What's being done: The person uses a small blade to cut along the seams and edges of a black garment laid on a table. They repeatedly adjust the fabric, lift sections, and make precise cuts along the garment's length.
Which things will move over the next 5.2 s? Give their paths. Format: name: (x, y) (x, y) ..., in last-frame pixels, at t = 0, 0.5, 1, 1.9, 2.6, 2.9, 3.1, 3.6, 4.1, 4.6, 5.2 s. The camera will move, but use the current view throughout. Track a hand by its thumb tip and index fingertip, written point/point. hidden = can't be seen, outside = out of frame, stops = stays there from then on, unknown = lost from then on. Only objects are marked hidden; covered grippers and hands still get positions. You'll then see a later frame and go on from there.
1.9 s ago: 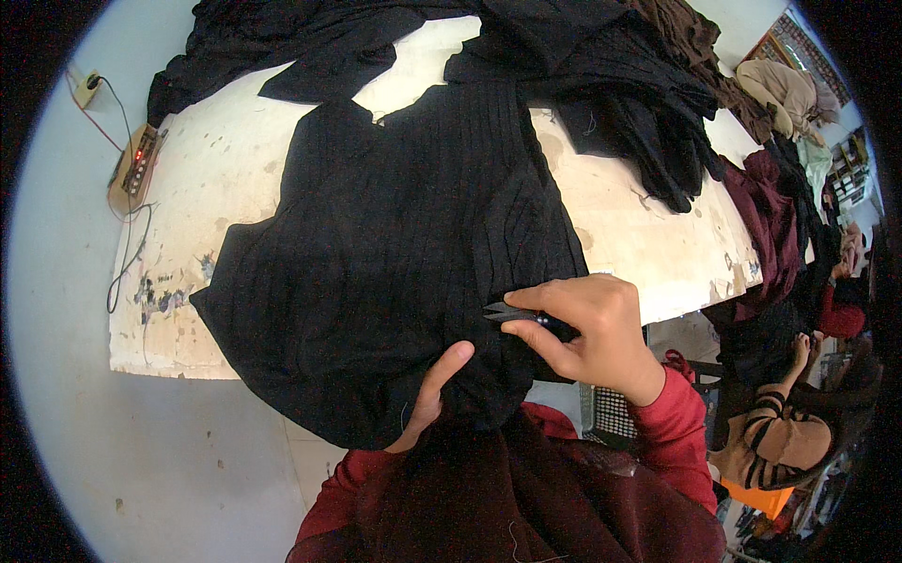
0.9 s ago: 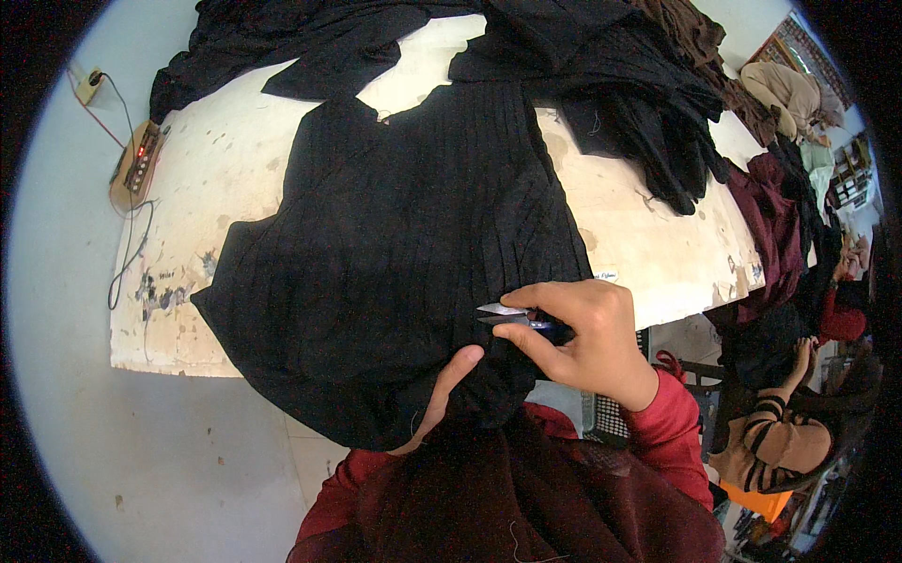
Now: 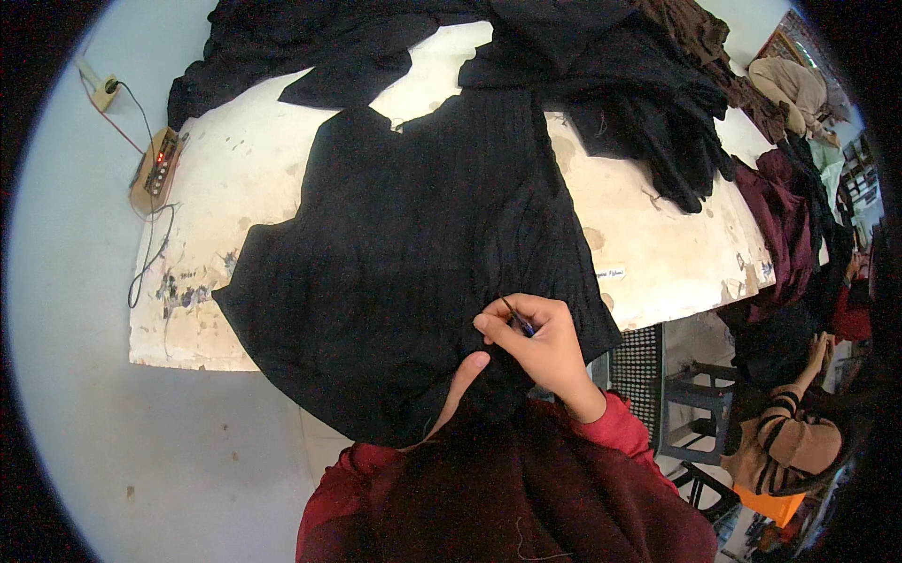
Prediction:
blue thread snips: (521, 322) (531, 325) (532, 324) (520, 328) (515, 327) (544, 337) (510, 341) (514, 315) (533, 300) (531, 320) (533, 315)
left hand: (481, 358)/(439, 313) (474, 351)/(423, 314) (475, 352)/(424, 311) (481, 362)/(440, 317) (481, 364)/(439, 318) (483, 360)/(452, 319) (488, 364)/(465, 325) (495, 356)/(467, 312) (475, 338)/(451, 310) (470, 339)/(445, 310) (475, 342)/(438, 308)
right hand: (478, 321)/(480, 319) (507, 334)/(515, 296) (513, 329)/(519, 305) (498, 335)/(508, 312) (495, 332)/(505, 312) (484, 348)/(498, 324) (467, 334)/(480, 320) (480, 316)/(485, 320) (504, 314)/(511, 277) (506, 329)/(515, 305) (506, 320)/(515, 304)

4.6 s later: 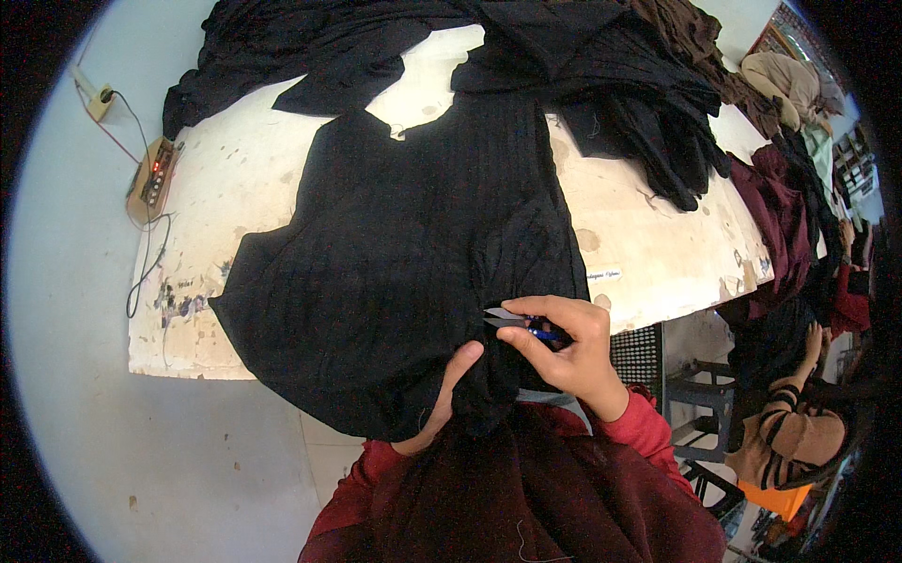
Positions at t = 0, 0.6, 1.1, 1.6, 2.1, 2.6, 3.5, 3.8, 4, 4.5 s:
blue thread snips: (527, 324) (529, 319) (513, 317) (532, 321) (515, 350) (510, 359) (513, 336) (509, 335) (507, 326) (514, 319)
left hand: (467, 344)/(441, 316) (471, 347)/(434, 314) (482, 350)/(443, 313) (460, 355)/(443, 319) (428, 338)/(480, 328) (432, 341)/(483, 333) (440, 335)/(499, 330) (442, 337)/(497, 330) (446, 336)/(498, 327) (452, 339)/(495, 326)
right hand: (502, 333)/(511, 309) (502, 325)/(511, 308) (496, 328)/(503, 305) (497, 346)/(502, 304) (468, 348)/(466, 317) (471, 349)/(463, 320) (487, 347)/(495, 310) (482, 345)/(491, 317) (489, 340)/(490, 315) (494, 338)/(492, 307)

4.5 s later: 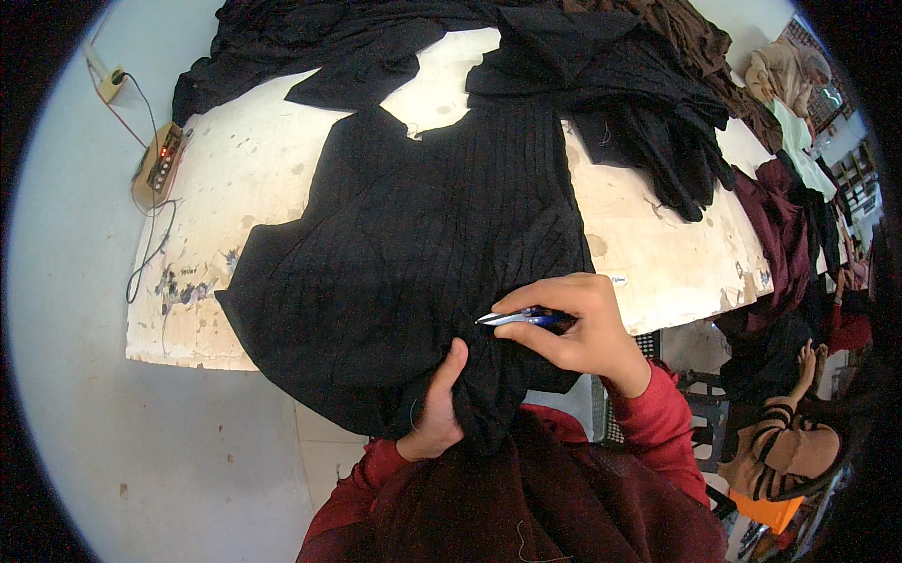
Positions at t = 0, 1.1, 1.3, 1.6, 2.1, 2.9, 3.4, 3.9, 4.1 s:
black pleated garment: (427, 269) (451, 267) (455, 267) (461, 266) (463, 273) (463, 272) (459, 273) (460, 283) (462, 283)
blue thread snips: (524, 318) (590, 328) (591, 292) (591, 249) (519, 433) (551, 329) (590, 309) (594, 282) (566, 334)
left hand: (459, 336)/(502, 326) (469, 390)/(459, 358) (474, 387)/(456, 355) (493, 383)/(472, 347) (489, 407)/(490, 360) (489, 361)/(479, 325) (498, 378)/(475, 336) (507, 377)/(463, 326) (511, 380)/(470, 321)
right hand: (504, 336)/(503, 306) (547, 361)/(519, 337) (587, 218)/(609, 172) (578, 258)/(589, 215) (497, 435)/(476, 415) (514, 335)/(511, 303) (574, 294)/(579, 281) (570, 283)/(571, 258) (534, 334)/(534, 300)

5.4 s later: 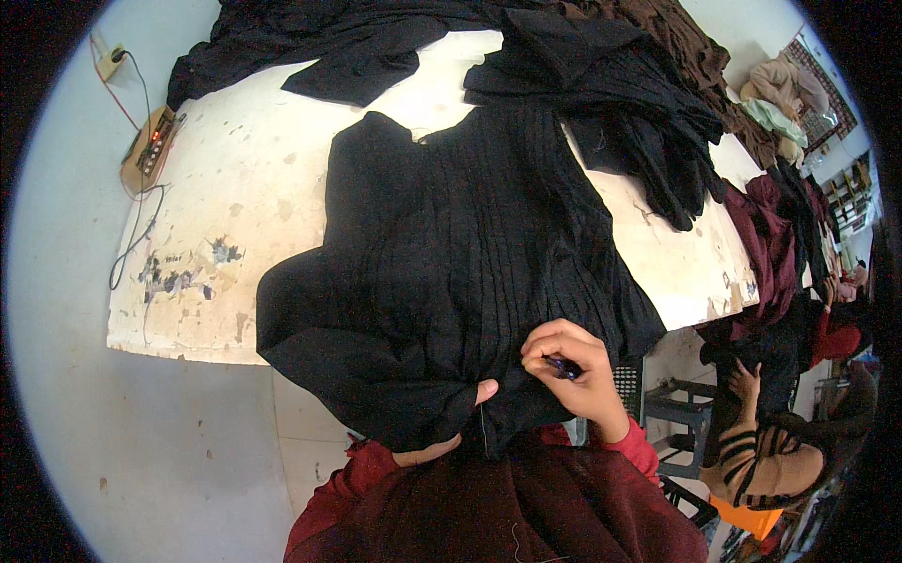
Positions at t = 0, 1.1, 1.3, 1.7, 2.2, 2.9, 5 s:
blue thread snips: (561, 366) (594, 296) (594, 296) (614, 321) (572, 391) (556, 351) (559, 379)
left hand: (493, 384)/(485, 339) (483, 384)/(445, 335) (486, 385)/(450, 337) (499, 391)/(474, 343) (484, 387)/(476, 354) (481, 397)/(488, 373) (473, 407)/(483, 379)
right hand: (530, 371)/(526, 353) (566, 285)/(583, 245) (566, 287)/(582, 250) (575, 311)/(584, 282) (532, 386)/(533, 369) (533, 359)/(542, 339) (517, 379)/(531, 362)

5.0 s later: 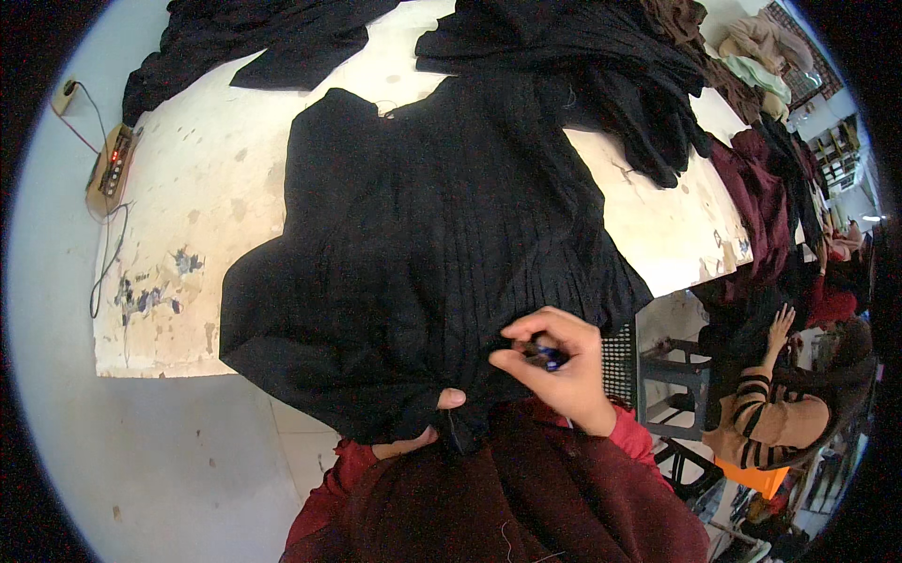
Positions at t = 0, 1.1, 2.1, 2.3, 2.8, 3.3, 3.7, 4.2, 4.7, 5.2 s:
blue thread snips: (541, 355) (533, 332) (577, 295) (549, 342) (527, 314) (537, 335) (539, 333) (516, 331) (523, 324) (515, 335)
left hand: (453, 390)/(463, 358) (454, 386)/(452, 348) (464, 377)/(450, 335) (469, 383)/(451, 339) unknown
right hand: (495, 358)/(508, 338) (514, 344)/(523, 320) (532, 280)/(534, 273) (496, 342)/(503, 324) (497, 335)/(492, 330) (511, 345)/(518, 319) (512, 345)/(519, 319) (502, 345)/(502, 319) (507, 338)/(507, 313) (470, 332)/(478, 333)

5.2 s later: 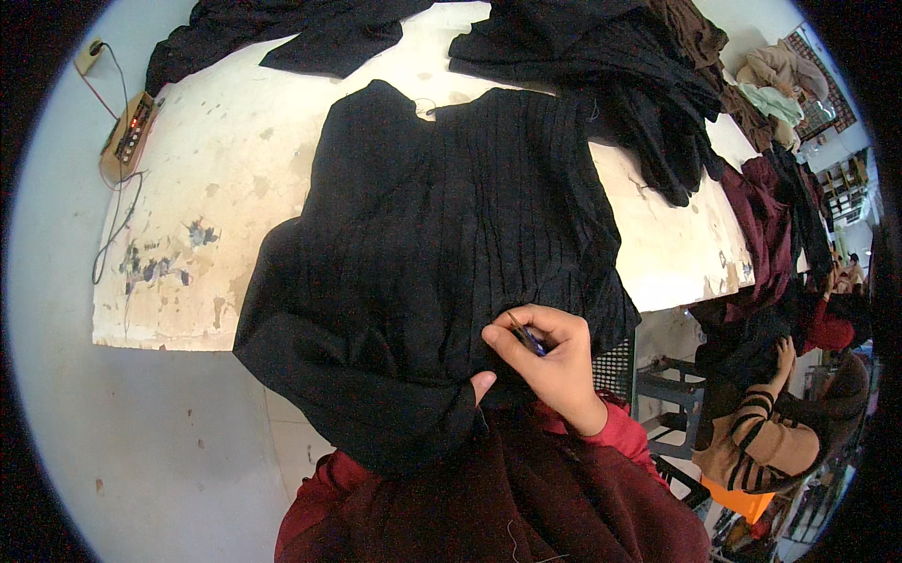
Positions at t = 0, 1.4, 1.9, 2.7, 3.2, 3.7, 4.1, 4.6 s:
blue thread snips: (528, 338) (523, 333) (520, 334) (523, 318) (528, 335) (531, 338) (522, 338) (548, 348)
right hand: (485, 332)/(493, 333) (498, 345)/(506, 318) (497, 345)/(505, 322) (488, 333)/(490, 338) (498, 354)/(508, 322) (499, 346)/(508, 323) (490, 348)/(499, 324) (498, 345)/(536, 268)

